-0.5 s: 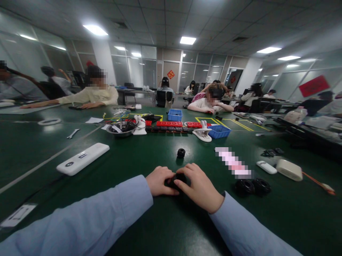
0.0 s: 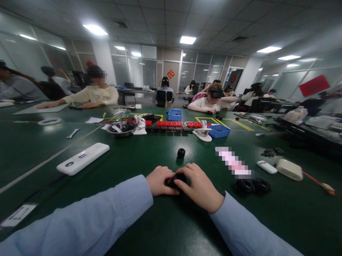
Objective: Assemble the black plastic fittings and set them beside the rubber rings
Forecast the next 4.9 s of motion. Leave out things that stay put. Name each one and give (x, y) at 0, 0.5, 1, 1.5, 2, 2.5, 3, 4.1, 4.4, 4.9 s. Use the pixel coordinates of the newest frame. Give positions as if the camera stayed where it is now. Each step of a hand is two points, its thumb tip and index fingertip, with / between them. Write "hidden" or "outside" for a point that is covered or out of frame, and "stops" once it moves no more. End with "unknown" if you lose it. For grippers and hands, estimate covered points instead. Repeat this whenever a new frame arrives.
right hand: (176, 180)/(176, 176) (176, 180)/(176, 177) (174, 186)/(170, 182) (171, 191)/(168, 192) (176, 180)/(182, 194) (179, 170)/(184, 182) (175, 179)/(175, 176) (175, 182)/(175, 179) (174, 185)/(170, 181) (170, 191)/(167, 191)

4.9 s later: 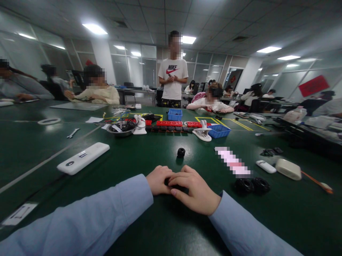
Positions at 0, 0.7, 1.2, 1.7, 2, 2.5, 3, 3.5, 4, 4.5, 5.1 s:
right hand: (170, 189)/(167, 190) (178, 173)/(187, 187) (180, 171)/(180, 164) (176, 181)/(176, 176) (176, 182)/(175, 176) (176, 182)/(175, 177) (174, 183)/(172, 180) (171, 190)/(167, 186) (179, 172)/(186, 187) (173, 183)/(182, 180) (177, 183)/(176, 178)

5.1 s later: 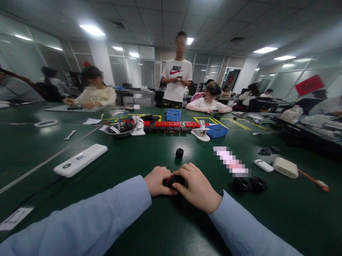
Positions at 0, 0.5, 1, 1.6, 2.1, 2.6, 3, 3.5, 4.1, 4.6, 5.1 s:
right hand: (175, 184)/(173, 178) (175, 185)/(171, 177) (176, 185)/(171, 180) (168, 195)/(167, 194) (170, 191)/(180, 200) (177, 173)/(183, 187) (175, 176)/(178, 173) (174, 182)/(175, 176) (177, 186)/(171, 178) (179, 188)/(169, 187) (183, 187)/(176, 196)

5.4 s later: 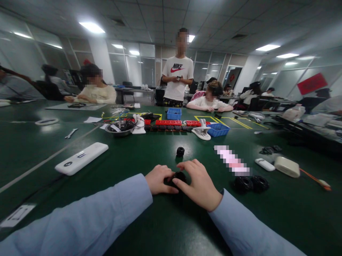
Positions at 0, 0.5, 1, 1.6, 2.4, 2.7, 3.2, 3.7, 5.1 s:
right hand: (177, 179)/(177, 171) (174, 182)/(177, 175) (175, 183)/(176, 176) (180, 185)/(171, 179) (182, 186)/(174, 194) (175, 179)/(176, 171) (174, 184)/(177, 176) (175, 183)/(177, 177) (181, 187)/(171, 195)

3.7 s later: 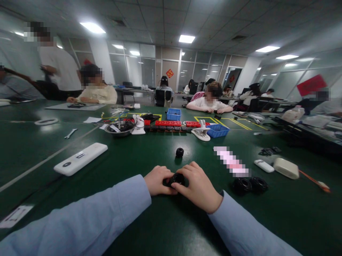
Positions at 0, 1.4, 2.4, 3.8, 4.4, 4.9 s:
right hand: (174, 184)/(176, 178) (180, 188)/(170, 196) (175, 181)/(177, 170) (180, 187)/(171, 178) (183, 186)/(170, 189) (184, 182)/(170, 182)

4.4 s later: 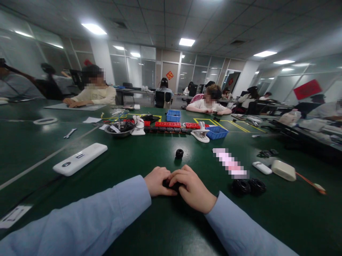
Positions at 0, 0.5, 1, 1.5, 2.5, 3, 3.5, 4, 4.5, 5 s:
right hand: (183, 187)/(170, 189) (184, 183)/(170, 183) (174, 184)/(175, 177) (175, 186)/(176, 178) (183, 189)/(171, 185) (184, 189)/(173, 196) (179, 176)/(179, 168) (174, 184)/(176, 177) (176, 184)/(175, 177) (180, 188)/(171, 180)

